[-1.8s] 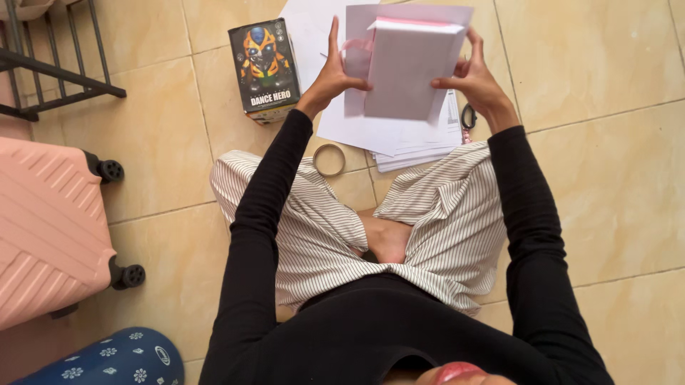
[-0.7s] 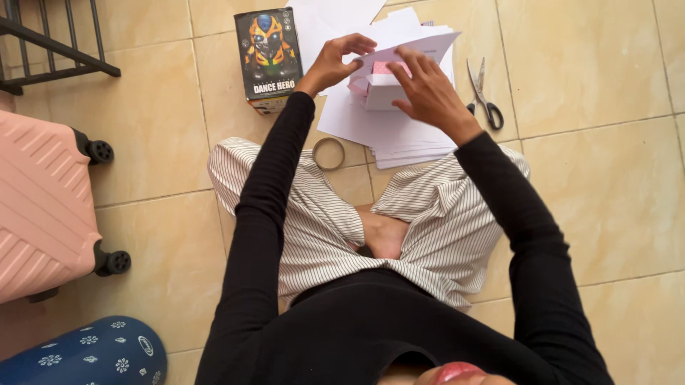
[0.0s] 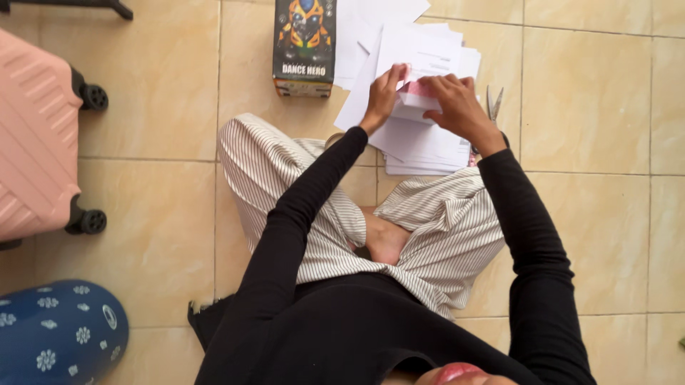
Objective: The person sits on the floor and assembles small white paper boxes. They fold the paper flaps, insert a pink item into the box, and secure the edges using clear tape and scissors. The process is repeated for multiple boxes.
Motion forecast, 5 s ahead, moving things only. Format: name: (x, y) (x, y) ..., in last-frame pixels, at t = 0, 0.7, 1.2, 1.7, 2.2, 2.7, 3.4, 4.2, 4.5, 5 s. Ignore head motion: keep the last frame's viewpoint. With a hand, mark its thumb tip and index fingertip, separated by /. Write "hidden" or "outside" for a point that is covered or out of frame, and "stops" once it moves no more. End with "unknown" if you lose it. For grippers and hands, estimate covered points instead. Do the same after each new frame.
pink box wrapped in white paper: (420, 98) (419, 91) (423, 91) (414, 103) (428, 83) (433, 80) (432, 78) (428, 85) stops
left hand: (395, 66)/(405, 72) (417, 24)/(414, 74) (405, 49)/(409, 33) (408, 30)/(410, 28) (423, 46)/(426, 47) (416, 82)/(426, 53) (409, 78)/(426, 52) (403, 82)/(419, 66) stops
right hand: (425, 118)/(422, 83) (419, 109)/(407, 72) (419, 110)/(421, 71) (416, 114)/(423, 83) (415, 102)/(426, 66) (412, 94)/(446, 50) (454, 91)/(460, 59) (414, 86)/(427, 63) (435, 96)/(455, 84) (421, 94)/(441, 63)

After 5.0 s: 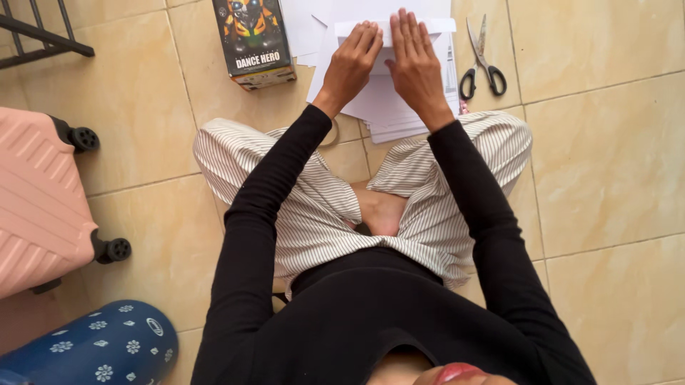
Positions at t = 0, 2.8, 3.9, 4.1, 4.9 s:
roll of clear tape: (326, 132) (326, 132) (326, 132) (326, 132) (354, 101)
right hand: (390, 57)/(401, 18) (392, 105)/(387, 104) (329, 105)/(329, 83) (328, 106)/(327, 89) (335, 117)/(335, 112)

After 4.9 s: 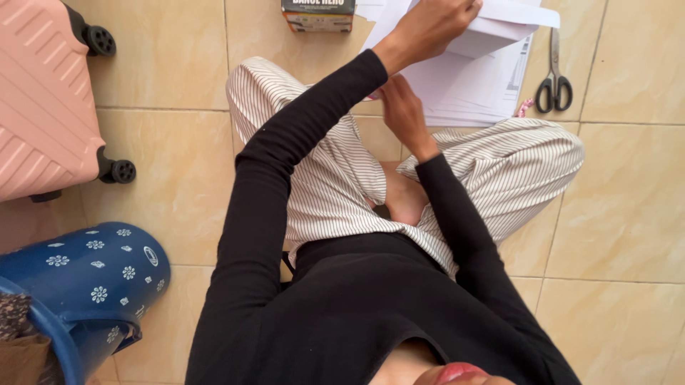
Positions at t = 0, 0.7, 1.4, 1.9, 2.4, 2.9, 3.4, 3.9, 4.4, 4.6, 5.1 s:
pink box wrapped in white paper: (479, 34) (479, 40) (482, 30) (490, 33) (488, 30) (493, 22) (488, 17) (489, 12) (487, 21) (491, 20) (496, 18)
roll of clear tape: (404, 85) (464, 53) (458, 51) (465, 47) (468, 30) outside outside outside outside outside outside
right hand: (385, 92)/(386, 86) (510, 35)/(508, 38) (500, 28)/(509, 26) (532, 31)/(531, 32) outside outside outside outside outside outside (574, 1)/(569, 7)

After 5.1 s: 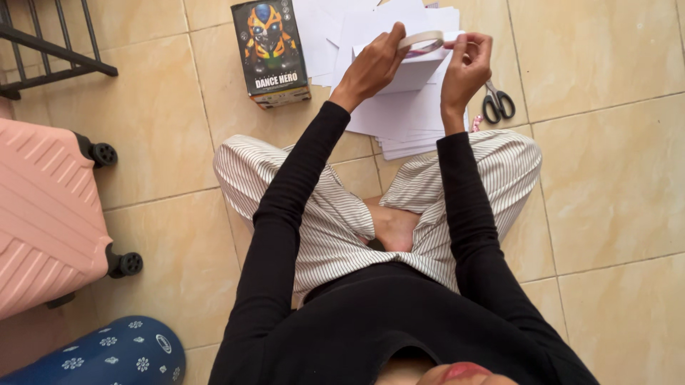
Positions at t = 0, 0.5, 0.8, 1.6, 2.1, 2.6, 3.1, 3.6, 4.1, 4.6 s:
roll of clear tape: (420, 45) (416, 49) (417, 49) (417, 49) (417, 45) (416, 42) (409, 41) (399, 38) (390, 38) (382, 39)
left hand: (404, 52)/(397, 43) (399, 69)/(398, 38) (399, 69)/(398, 40) (399, 68)/(400, 39) (397, 64)/(398, 34) (396, 60)/(396, 31) (387, 41)/(391, 25) (380, 36)/(381, 22) (368, 36)/(375, 21) (358, 36)/(371, 9)
right hand: (459, 39)/(457, 44) (450, 46)/(450, 51) (447, 49)/(449, 52) (445, 50)/(449, 55) (447, 49)/(454, 48) (446, 55)/(449, 44) (423, 69)/(421, 53) (426, 73)/(421, 48) (428, 76)/(417, 48) (422, 70)/(413, 46)

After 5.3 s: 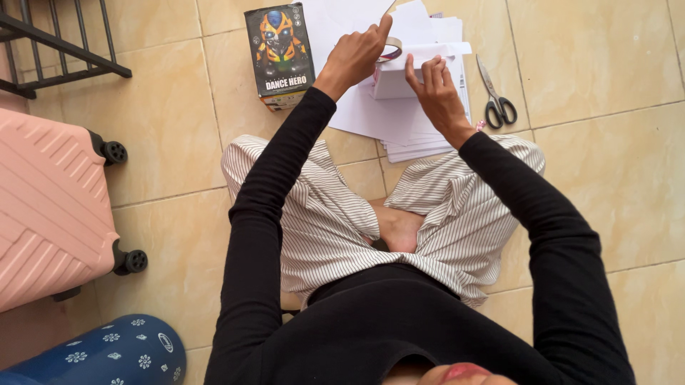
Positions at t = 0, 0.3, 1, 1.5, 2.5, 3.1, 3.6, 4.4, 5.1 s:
roll of clear tape: (384, 49) (380, 51) (372, 54) (368, 57) (363, 52) (363, 53) (355, 60) (347, 63) (346, 61)
black-handled scissors: (496, 98) (496, 98) (496, 98) (496, 98) (496, 98) (496, 98) (496, 98) (496, 98) (498, 84)
left hand: (364, 48)/(379, 22) (366, 47)/(377, 22) (362, 44)/(370, 22) (359, 45)/(365, 25) (351, 44)/(360, 24) (355, 51)/(359, 33) (344, 60)/(346, 49) (366, 62)/(357, 60) (367, 60)/(366, 60)
right hand: (430, 76)/(413, 53) (432, 75)/(408, 53) (423, 68)/(389, 52) (416, 78)/(389, 52) (442, 78)/(451, 47) (431, 80)/(440, 46) (435, 74)/(447, 42) (400, 86)/(373, 64) (500, 87)/(506, 76)

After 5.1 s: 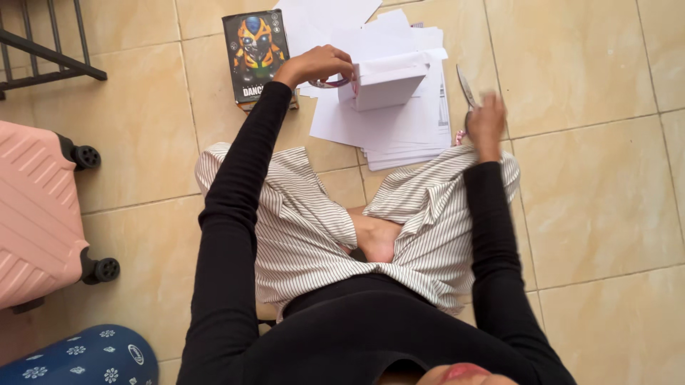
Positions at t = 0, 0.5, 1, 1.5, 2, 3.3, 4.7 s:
roll of clear tape: (331, 78) (327, 77) (328, 69) (324, 70) (324, 76) (327, 80) (312, 118)
black-handled scissors: (472, 103) (471, 107) (388, 143) (363, 134) (365, 122) (417, 136) (462, 120)
left hand: (350, 77)/(350, 78) (348, 82)/(349, 71) (344, 77)/(348, 66) (347, 77)/(344, 65) (351, 70)/(347, 67) (349, 74)/(346, 77) (317, 92)/(325, 101)
right hand: (474, 106)/(479, 96) (471, 123)/(481, 124) (409, 154)/(393, 160) (373, 138)/(365, 153) (365, 128)/(364, 139) (412, 129)/(415, 129) (361, 93)/(353, 80)

